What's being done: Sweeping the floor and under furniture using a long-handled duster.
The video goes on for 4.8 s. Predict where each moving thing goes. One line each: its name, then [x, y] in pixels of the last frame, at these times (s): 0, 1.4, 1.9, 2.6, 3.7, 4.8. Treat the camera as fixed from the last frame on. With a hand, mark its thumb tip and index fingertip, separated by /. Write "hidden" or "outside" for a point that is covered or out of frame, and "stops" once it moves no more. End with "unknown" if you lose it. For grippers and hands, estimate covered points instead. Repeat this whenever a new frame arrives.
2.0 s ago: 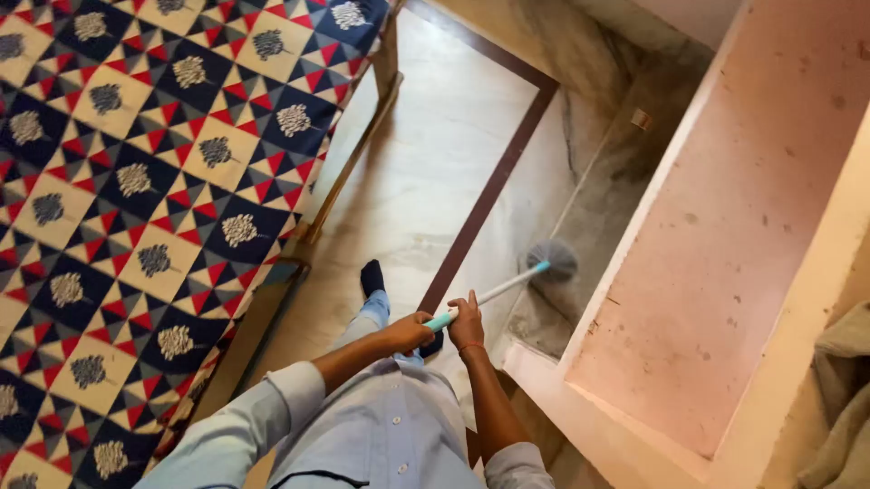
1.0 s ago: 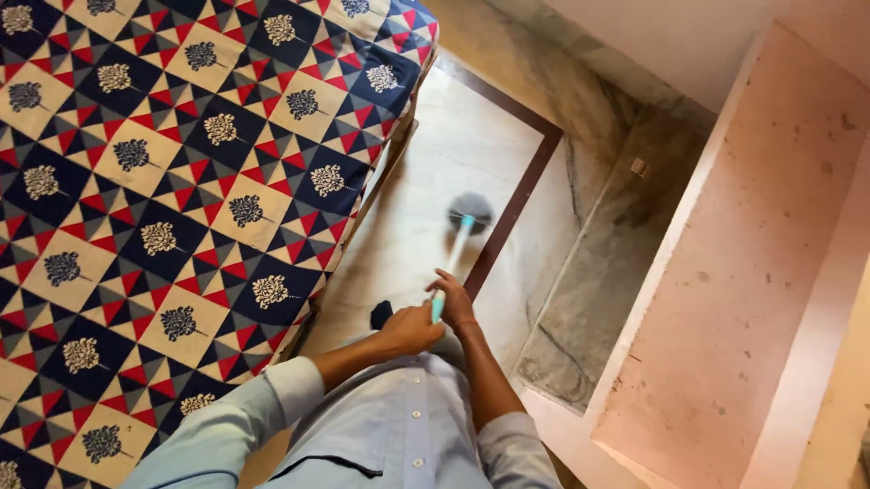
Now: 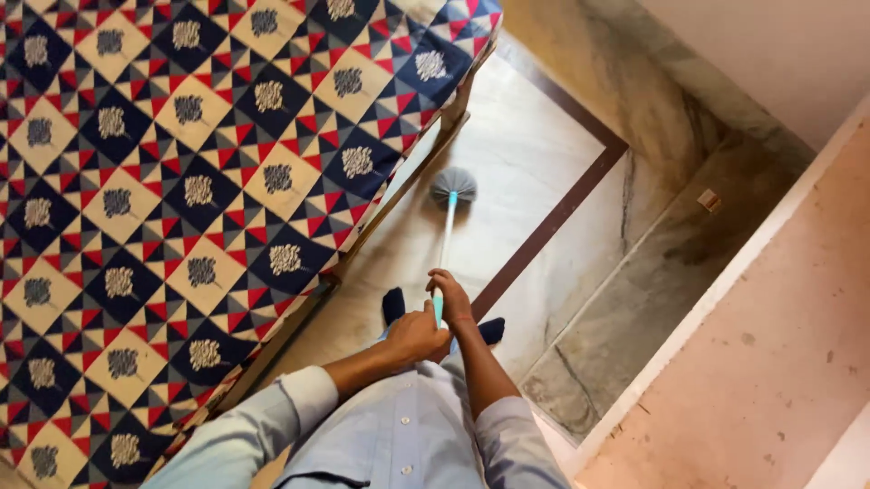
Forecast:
long-handled duster with grey round head: [447, 242] [499, 242] [576, 309] [484, 217] [517, 195] [585, 225]
left hand: [441, 331]/[423, 300] [462, 336]/[457, 310] [529, 336]/[531, 321] [474, 289]/[463, 278] [483, 264]/[472, 255] [532, 253]/[521, 244]
right hand: [430, 298]/[430, 290] [472, 290]/[468, 286] [545, 324]/[536, 312] [470, 265]/[465, 257] [481, 251]/[482, 241] [526, 254]/[527, 244]

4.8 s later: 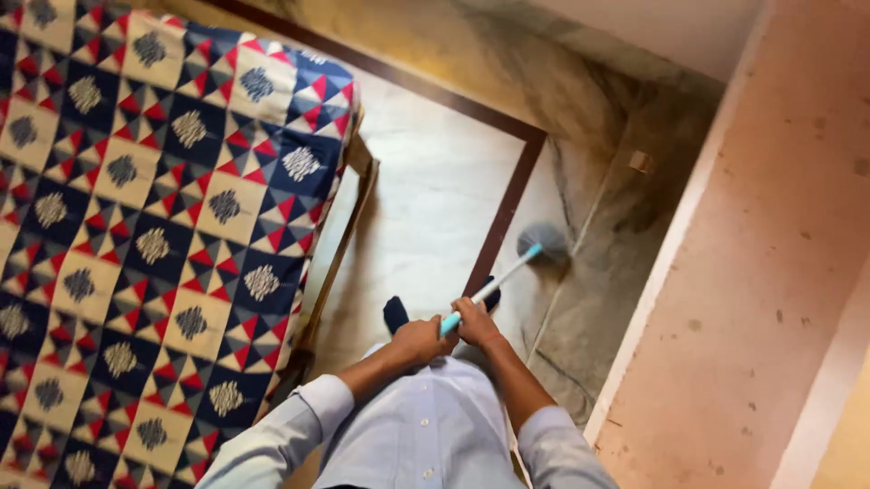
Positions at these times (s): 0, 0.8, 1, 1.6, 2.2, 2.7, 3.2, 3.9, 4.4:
long-handled duster with grey round head: [499, 280] [534, 241] [576, 262] [517, 208] [613, 225] [534, 183] [598, 148] [636, 130] [649, 135]
left hand: [447, 339]/[438, 327] [491, 317]/[485, 308] [524, 310]/[523, 298] [511, 297]/[494, 284] [561, 277]/[555, 269] [495, 234]/[494, 218] [556, 196]/[564, 202] [603, 180]/[601, 179] [618, 195]/[615, 197]
right hand: [455, 318]/[453, 307] [485, 289]/[491, 281] [524, 289]/[525, 276] [490, 274]/[496, 267] [556, 258]/[563, 256] [499, 226]/[495, 212] [545, 187]/[553, 178] [587, 183]/[591, 176] [594, 185]/[600, 179]

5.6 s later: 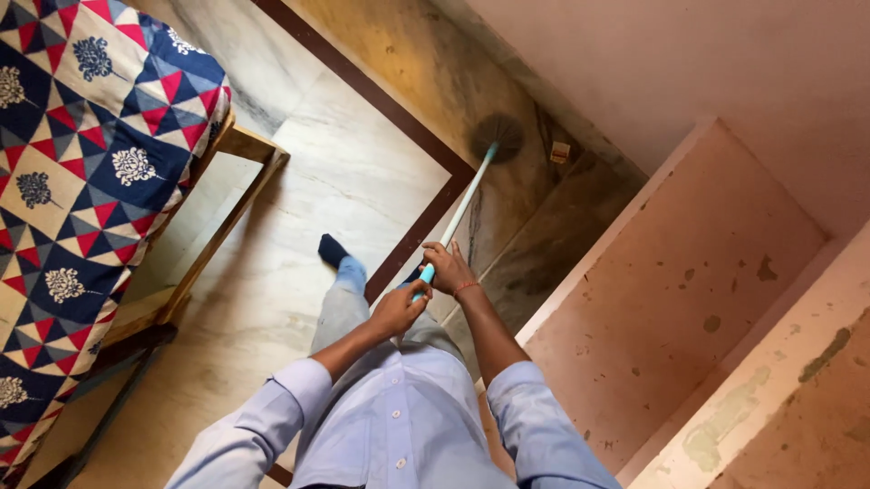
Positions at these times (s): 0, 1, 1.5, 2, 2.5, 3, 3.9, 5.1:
long-handled duster with grey round head: [461, 208] [545, 235] [484, 182] [513, 199] [513, 220] [503, 211] [465, 139] [514, 159]
left hand: [427, 300]/[427, 295] [484, 285]/[489, 283] [451, 266]/[457, 260] [476, 281]/[477, 275] [463, 288]/[462, 282] [469, 264]/[468, 261] [452, 212]/[446, 210] [489, 236]/[488, 237]
right hand: [421, 267]/[428, 263] [489, 263]/[498, 259] [448, 237]/[454, 231] [481, 253]/[480, 249] [471, 259]/[472, 252] [457, 270]/[465, 243] [432, 196]/[438, 194] [472, 220]/[479, 210]

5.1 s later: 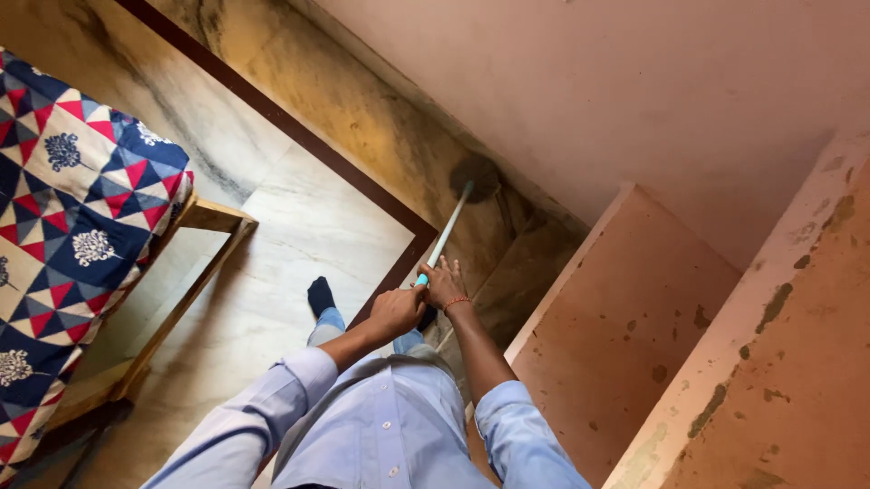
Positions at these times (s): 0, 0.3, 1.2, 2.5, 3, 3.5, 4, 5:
long-handled duster with grey round head: [447, 228] [447, 229] [428, 223] [425, 254] [263, 190] [353, 227] [297, 237] [378, 261]
left hand: [424, 300]/[424, 300] [422, 312]/[428, 306] [413, 291]/[415, 288] [388, 314]/[390, 309] [261, 282]/[266, 276] [281, 288]/[299, 281] [222, 283]/[237, 282] [299, 267]/[314, 270]
right hand: [416, 283]/[422, 273] [422, 289]/[420, 279] [413, 270]/[410, 262] [392, 292]/[391, 285] [264, 266]/[262, 256] [303, 276]/[303, 271] [259, 279]/[253, 270] [321, 288]/[327, 279]

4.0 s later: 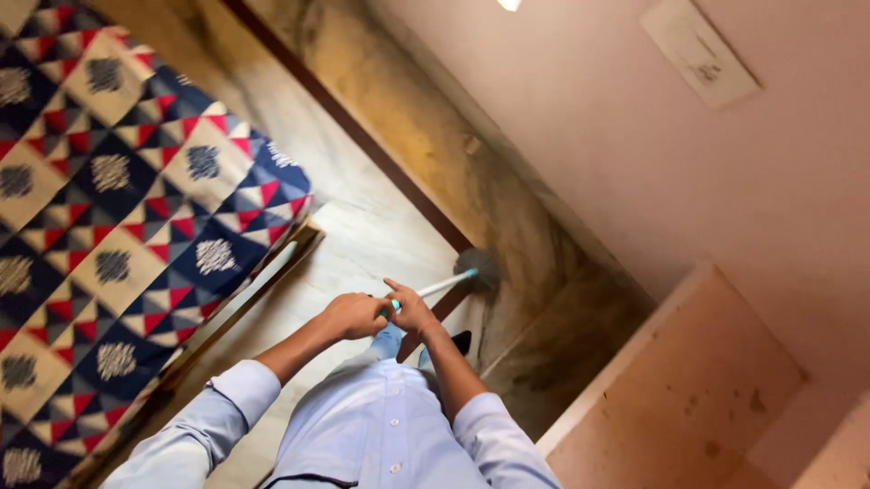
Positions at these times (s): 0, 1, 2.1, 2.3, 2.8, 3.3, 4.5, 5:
long-handled duster with grey round head: [438, 285] [498, 315] [450, 254] [506, 277] [483, 266] [337, 223] [384, 184] [434, 146]
left hand: [380, 326]/[387, 324] [429, 311]/[431, 312] [402, 334]/[398, 317] [443, 322]/[443, 305] [448, 307]/[450, 315] [383, 299]/[347, 283] [388, 245]/[376, 237] [406, 224]/[404, 210]
right hand: [387, 316]/[383, 307] [436, 331]/[439, 321] [403, 318]/[400, 310] [469, 307]/[461, 292] [454, 297]/[447, 270] [351, 272]/[345, 264] [387, 237]/[379, 225] [414, 198]/[408, 193]

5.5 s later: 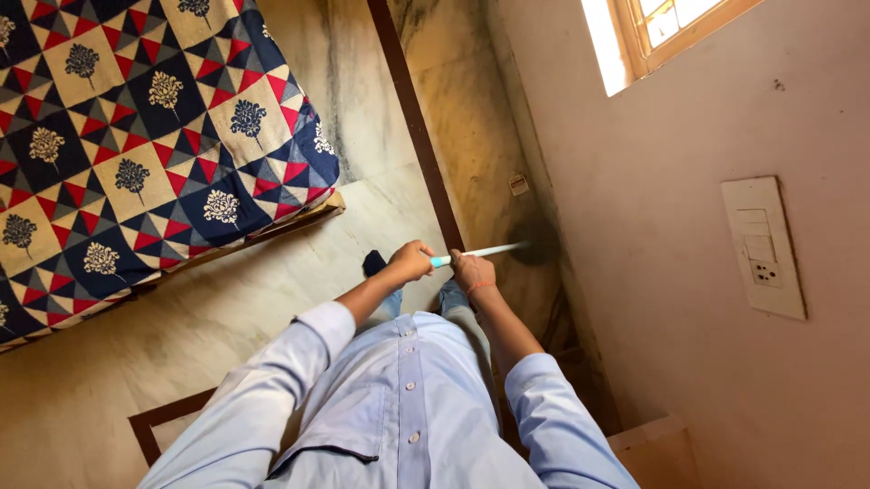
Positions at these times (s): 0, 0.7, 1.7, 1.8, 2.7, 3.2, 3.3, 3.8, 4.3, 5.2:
long-handled duster with grey round head: [489, 251] [436, 160] [496, 247] [478, 233] [479, 244] [408, 218] [383, 203] [353, 173] [358, 190] [367, 218]
small brown matchbox: [518, 186] [495, 110] stops
left hand: [432, 270]/[431, 256] [407, 236]/[403, 221] [436, 267]/[423, 243] [416, 261]/[402, 245] [424, 293]/[422, 278] [371, 267]/[371, 264] [358, 257]/[356, 255] [308, 231]/[315, 222] [301, 216]/[305, 217] [425, 247]/[392, 248]
right hand: [453, 259]/[452, 258] [413, 209]/[408, 199] [453, 257]/[451, 258] [434, 251]/[430, 252] [438, 275]/[433, 276] [381, 249]/[376, 248] [365, 238]/[360, 241] [320, 211]/[313, 208] [327, 229]/[315, 219] [413, 247]/[402, 257]

